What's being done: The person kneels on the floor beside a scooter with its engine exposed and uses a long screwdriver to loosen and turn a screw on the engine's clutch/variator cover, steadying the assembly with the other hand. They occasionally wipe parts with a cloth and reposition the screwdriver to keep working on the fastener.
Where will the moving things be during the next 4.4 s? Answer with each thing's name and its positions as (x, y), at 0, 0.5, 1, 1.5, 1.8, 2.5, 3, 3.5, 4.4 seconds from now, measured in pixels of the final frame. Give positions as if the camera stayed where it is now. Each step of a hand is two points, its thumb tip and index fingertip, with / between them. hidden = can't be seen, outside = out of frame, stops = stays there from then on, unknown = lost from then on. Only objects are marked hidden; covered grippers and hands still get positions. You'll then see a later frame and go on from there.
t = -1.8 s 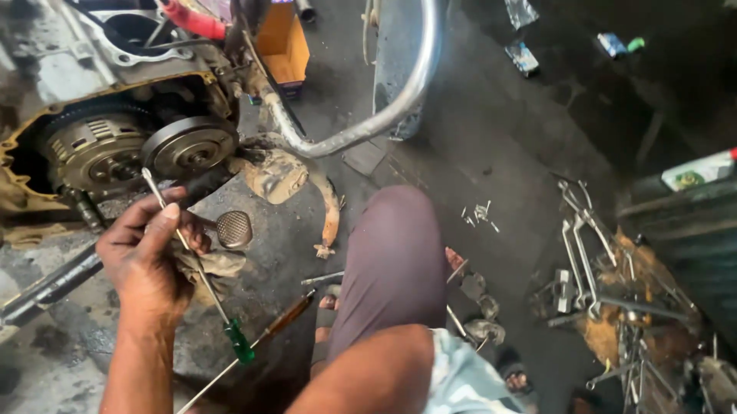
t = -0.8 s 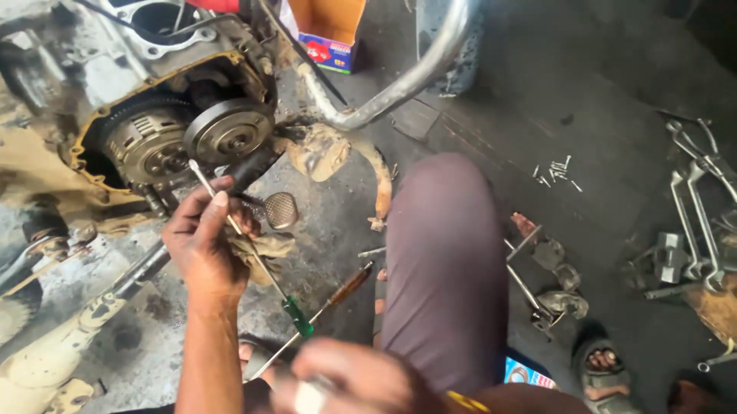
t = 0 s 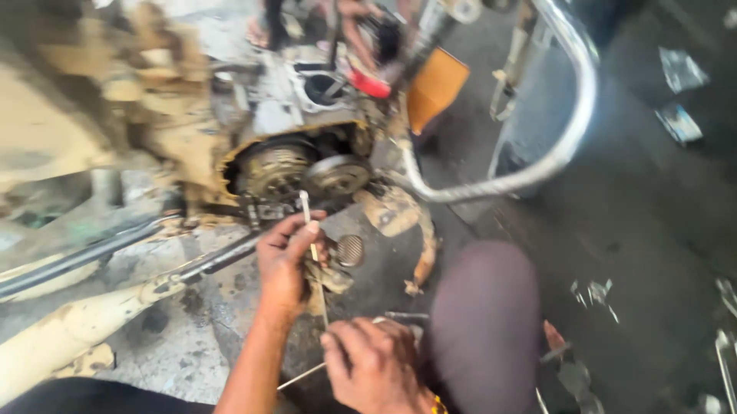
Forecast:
long green-handled screwdriver: (318, 276) (332, 271) (503, 218) (623, 180) (614, 181) (587, 183) (568, 185) (510, 185) (280, 183)
dirty beige cloth rag: (328, 283) (346, 276) (303, 281) (305, 287) (303, 286) (304, 282) (303, 284) (309, 284) (311, 284)
left hand: (314, 226)/(320, 215) (321, 216)/(332, 212) (258, 220)/(286, 217) (284, 221)/(302, 219) (281, 222)/(300, 217) (286, 217)/(303, 212) (284, 217)/(302, 213) (289, 217)/(306, 214) (285, 223)/(304, 213)
right hand: (325, 341)/(332, 332) (334, 341)/(349, 327) unknown

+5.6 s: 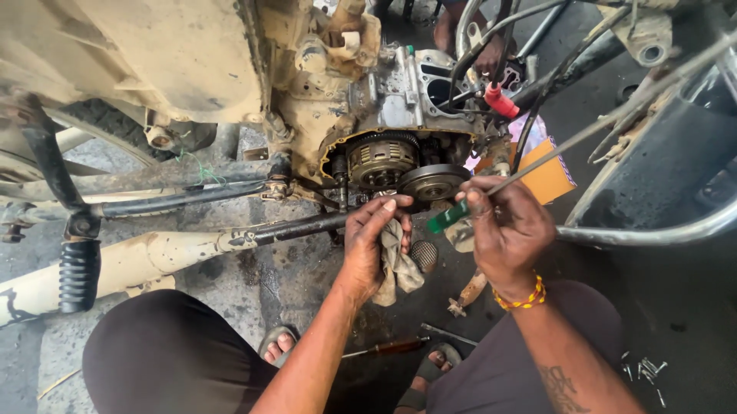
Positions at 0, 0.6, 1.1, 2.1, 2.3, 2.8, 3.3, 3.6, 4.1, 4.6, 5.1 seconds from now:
long green-handled screwdriver: (570, 144) (589, 146) (477, 168) (338, 195) (335, 191) (337, 194) stops
dirty beige cloth rag: (396, 265) (393, 271) (392, 286) (395, 280) (395, 279) (394, 282) stops
left hand: (391, 203)/(409, 201) (404, 207)/(414, 206) (421, 232)/(427, 216) (428, 226)/(428, 218) (429, 227)/(428, 219) (431, 229)/(429, 221) (431, 231)/(428, 223) (431, 233)/(428, 225) (429, 232)/(426, 224) (433, 237)/(429, 228) (433, 237)/(430, 229)
right hand: (471, 191)/(469, 187) (481, 179)/(491, 171) (424, 214)/(425, 201) (430, 202)/(446, 152) (427, 197)/(446, 157) (424, 194)/(447, 155) (423, 197)/(447, 153) (423, 197)/(447, 158) (418, 197)/(445, 159) (418, 197)/(448, 155) (422, 195)/(448, 153)

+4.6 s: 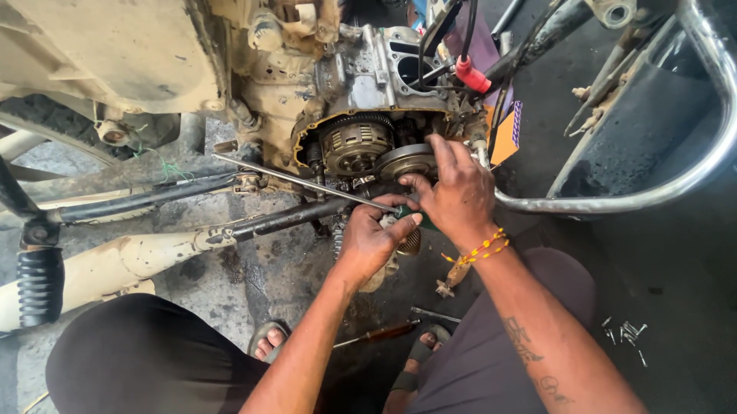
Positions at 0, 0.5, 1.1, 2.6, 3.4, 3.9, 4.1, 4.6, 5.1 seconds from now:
dirty beige cloth rag: (381, 270) (380, 272) (381, 272) (379, 275) (379, 274) (391, 230) (399, 226) (424, 174) (423, 177)
left hand: (419, 220)/(415, 211) (419, 220)/(416, 212) (420, 220)/(416, 212) (419, 220)/(415, 214) (416, 220)/(414, 214) (393, 223)/(392, 222) (387, 218)/(386, 222) (365, 216)/(371, 218) (371, 218)/(379, 218)
right hand: (401, 181)/(428, 135) (405, 178)/(429, 133) (402, 176)/(434, 136) (405, 177)/(416, 137) (420, 185)/(427, 129) (413, 229)/(408, 209) (397, 241)/(399, 216) (416, 185)/(441, 169) (424, 180)/(442, 154)

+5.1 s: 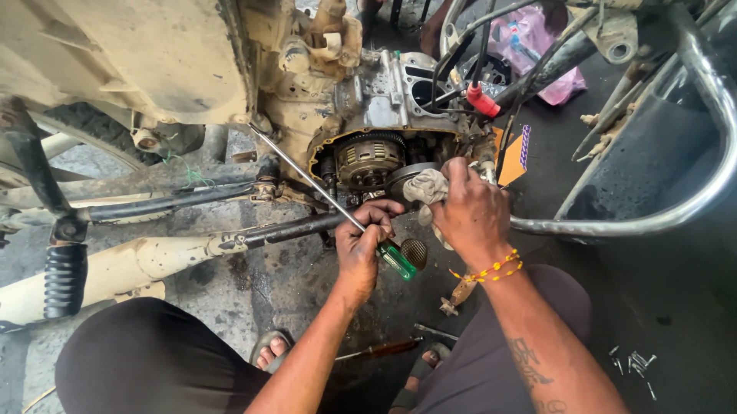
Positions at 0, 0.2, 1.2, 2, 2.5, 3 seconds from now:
long green-handled screwdriver: (334, 204) (334, 203) (412, 221) (380, 68) (385, 38) (381, 41)
dirty beige cloth rag: (428, 193) (424, 194) (449, 192) (444, 185) (444, 188) (435, 189)
left hand: (378, 231)/(386, 231) (380, 230)/(388, 230) (439, 276)/(445, 273) (397, 114)/(385, 85) (404, 80)/(402, 54) (400, 70)/(396, 45)
right hand: (430, 197)/(447, 173) (430, 202)/(442, 175) (465, 169)/(465, 167) (456, 167)/(460, 161) (452, 176)/(456, 162) (434, 181)/(447, 156)

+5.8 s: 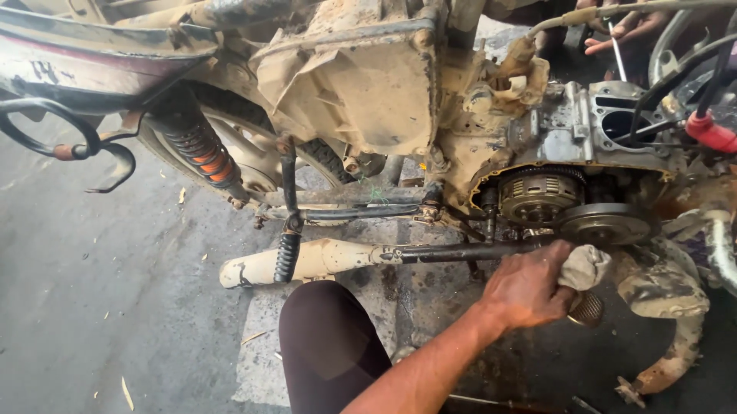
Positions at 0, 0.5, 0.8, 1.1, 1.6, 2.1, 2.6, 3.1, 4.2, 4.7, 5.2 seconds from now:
dirty beige cloth rag: (584, 268) (593, 277) (579, 279) (558, 281) (566, 289) stops
left hand: (569, 287)/(571, 255) (579, 297)/(580, 259) (559, 301)/(565, 262) (558, 302)/(557, 266) (550, 306)/(552, 275) stops

